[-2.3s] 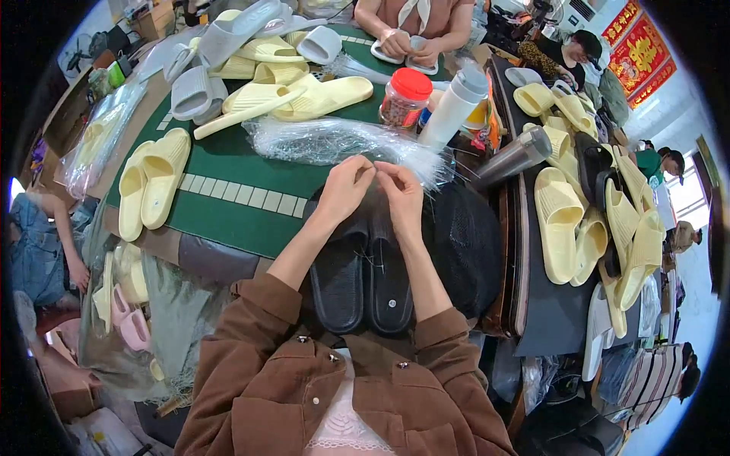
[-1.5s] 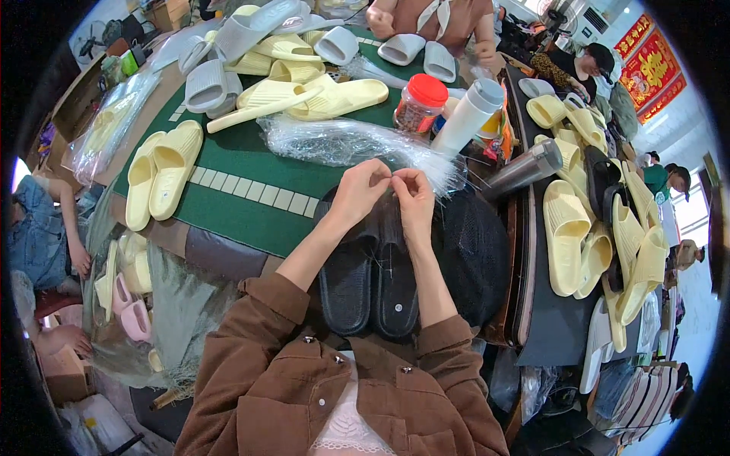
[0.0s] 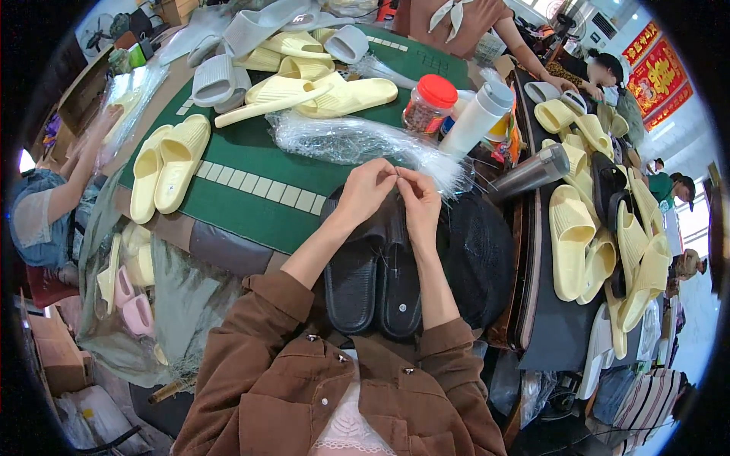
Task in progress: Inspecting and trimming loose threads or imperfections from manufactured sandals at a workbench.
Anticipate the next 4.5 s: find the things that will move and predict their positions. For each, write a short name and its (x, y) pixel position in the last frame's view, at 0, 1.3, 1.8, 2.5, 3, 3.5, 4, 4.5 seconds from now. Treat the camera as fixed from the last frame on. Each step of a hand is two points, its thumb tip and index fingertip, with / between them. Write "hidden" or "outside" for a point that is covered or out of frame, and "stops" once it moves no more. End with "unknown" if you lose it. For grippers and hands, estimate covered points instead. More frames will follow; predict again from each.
thin threading needle with line: (396, 172) (402, 178) (395, 176) (391, 176) (397, 173) (398, 177) (401, 179) (412, 178)
left hand: (394, 178)/(390, 175) (397, 183)/(395, 180) (391, 171)/(389, 167) (386, 163)/(385, 159) (395, 175)/(395, 171) (389, 170)/(389, 171) (392, 187)/(394, 185) (392, 188)/(394, 189)
right hand: (403, 179)/(400, 173) (409, 174)/(406, 176) (401, 177)/(402, 173) (398, 177)/(396, 179) (402, 177)/(401, 177) (410, 176)/(409, 175) (405, 175)/(405, 175) (422, 173)/(422, 172)

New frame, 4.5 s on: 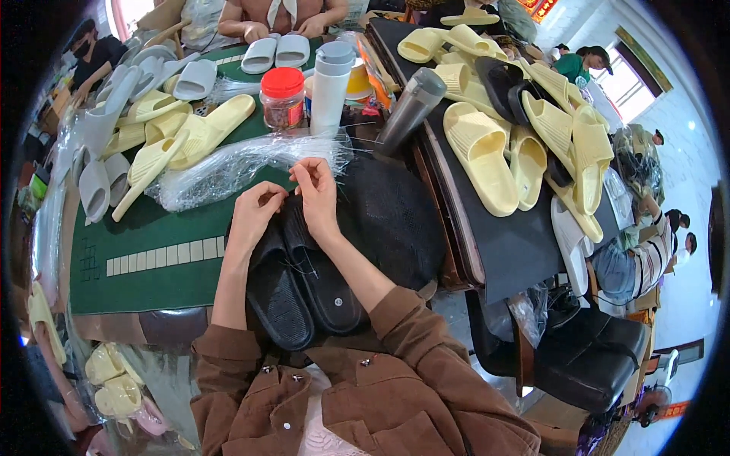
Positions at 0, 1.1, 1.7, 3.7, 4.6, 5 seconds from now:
pair of black sandals: (301, 274) (301, 274) (301, 274) (106, 282) (89, 280) (89, 280)
pair of yellow sandals: (494, 158) (494, 158) (498, 155) (500, 215) (284, 246) (288, 246)
thin threading needle with line: (292, 177) (417, 181) hidden hidden hidden hidden
left hand: (280, 195)/(283, 194) (253, 178)/(265, 178) (267, 186)/(277, 183) (106, 283)/(102, 272) (229, 271)/(217, 237) (285, 258)/(273, 218)
right hand: (297, 167)/(298, 166) (539, 188)/(523, 180) (500, 138)/(512, 137) (517, 206)/(513, 184) (285, 245)/(282, 204) (373, 139)/(339, 133)

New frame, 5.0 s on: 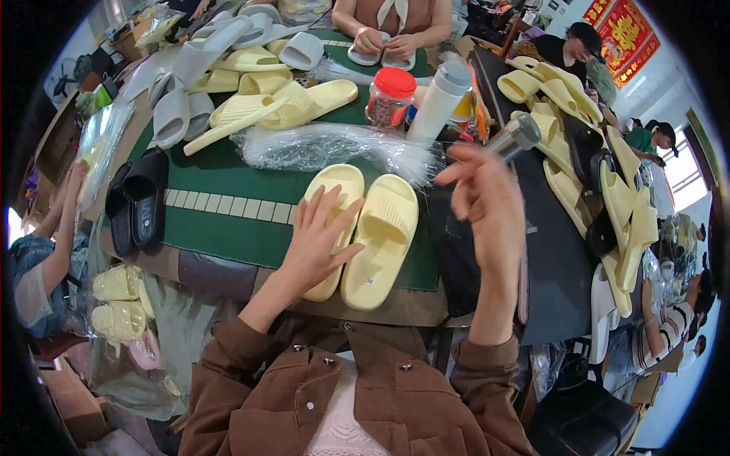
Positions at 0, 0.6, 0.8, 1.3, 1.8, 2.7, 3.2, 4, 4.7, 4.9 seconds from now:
pair of yellow sandals: (360, 236) (364, 251) stops
wrapped bundle of plastic ties: (336, 149) (336, 149) (336, 149) (332, 150) (321, 148) (325, 155) stops
thin threading needle with line: hidden hidden hidden hidden hidden hidden (469, 175) (455, 178) (449, 173) hidden
left hand: (357, 246)/(361, 205) (359, 256)/(369, 218) (370, 189)/(375, 164) (386, 161)/(397, 145) (385, 152)/(389, 132) (374, 161)/(393, 140) (389, 155)/(394, 142) (390, 130)/(387, 133) (403, 144)/(402, 141) (403, 144)/(401, 143)
right hand: (494, 168)/(463, 151) (421, 179)/(424, 171) (412, 176)/(408, 169) (404, 173)/(390, 172) (400, 168)/(412, 163) (441, 139)/(440, 141) (455, 163)/(442, 162) (438, 169)/(424, 165) (428, 165)/(424, 162) (410, 166)/(406, 164)

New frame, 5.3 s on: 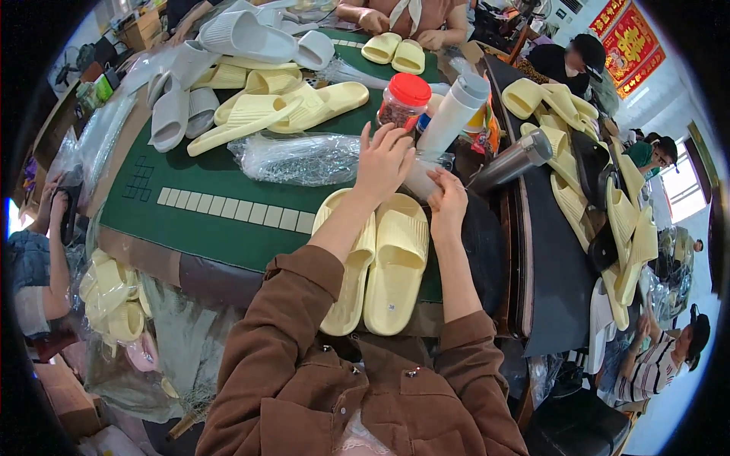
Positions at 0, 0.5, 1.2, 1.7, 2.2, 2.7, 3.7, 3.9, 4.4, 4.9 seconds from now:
thin threading needle with line: hidden hidden (467, 202) (482, 283) (403, 306) hidden hidden hidden (383, 182) (350, 194)
left hand: (412, 153)/(410, 143) (405, 171)/(410, 153) (420, 177)/(426, 157) (356, 293)/(372, 280) (345, 340)/(361, 324) (359, 296)/(347, 251) (367, 270)/(354, 256) (381, 262)/(359, 255) (387, 262)/(359, 259) (384, 267)/(357, 256)
right hand: (441, 174)/(437, 169) (425, 175)/(424, 166) (444, 190)/(435, 181) (531, 254)/(533, 233) (415, 308)/(411, 304) (387, 268)/(389, 254) (368, 264)/(376, 252) (378, 278)/(387, 250) (384, 185)/(387, 181) (356, 195)/(352, 193)

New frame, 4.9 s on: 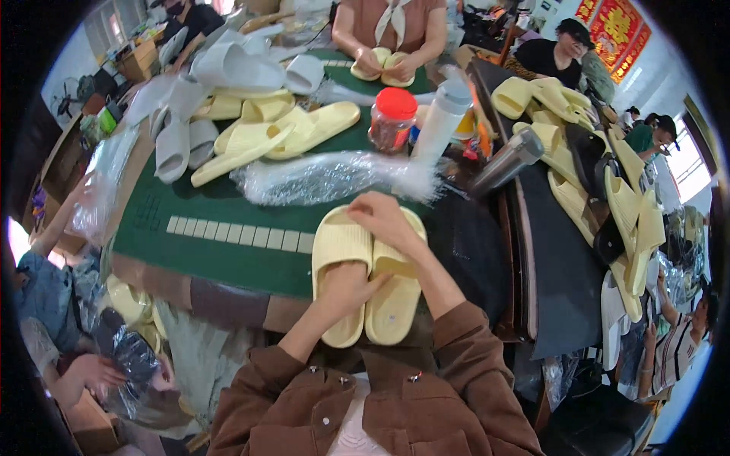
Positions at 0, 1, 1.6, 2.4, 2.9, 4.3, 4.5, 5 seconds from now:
thin threading needle with line: (349, 212) (334, 214) (354, 191) (362, 187) (363, 187) (365, 187) (377, 186) (375, 188)
left hand: (387, 280)/(362, 271) (378, 280)/(355, 269) (341, 222)/(344, 208) (364, 190)/(365, 193) (364, 193)/(366, 193) (366, 194)/(368, 190) (370, 197)/(372, 193) (374, 200)/(375, 194)
right hand: (355, 213)/(351, 211) (345, 217)/(344, 215) (368, 187)/(368, 186) (376, 188)/(375, 181) (377, 190)/(372, 184) (374, 189)/(373, 187) (386, 182)/(385, 182) (382, 185)/(379, 183)

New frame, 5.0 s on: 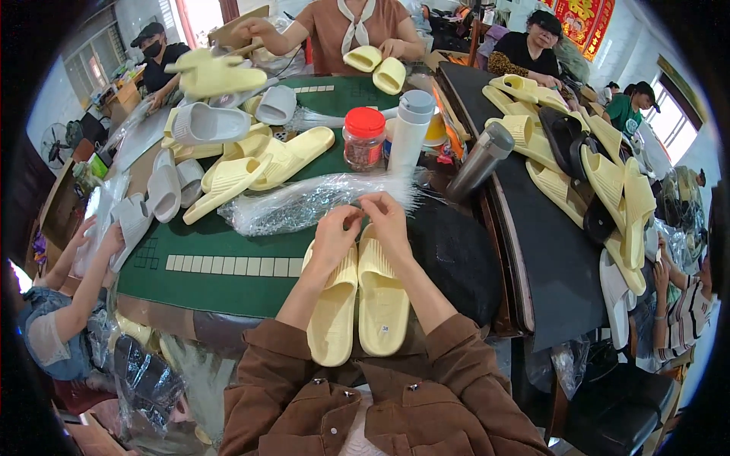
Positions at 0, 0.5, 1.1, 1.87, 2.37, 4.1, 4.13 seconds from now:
yellow sandal: (639, 206) (639, 206) (639, 206) (638, 204) (688, 184) (571, 249) (571, 249)
yellow sandal: hidden hidden hidden hidden (653, 212) (532, 259) (533, 259)
thin threading needle with line: (362, 206) (361, 203) (473, 222) (558, 249) hidden hidden hidden
left hand: (357, 218)/(357, 212) (352, 213)/(355, 208) (349, 217)/(355, 214) (354, 222)/(361, 220) (358, 220)/(363, 219) (363, 235)/(369, 228) (362, 251)/(368, 242)
right hand: (363, 203)/(360, 201) (364, 201)/(359, 200) (506, 205)/(497, 202) (637, 210)/(649, 202) (698, 181)/(699, 169) (543, 270)/(560, 241) (548, 270)/(565, 242)

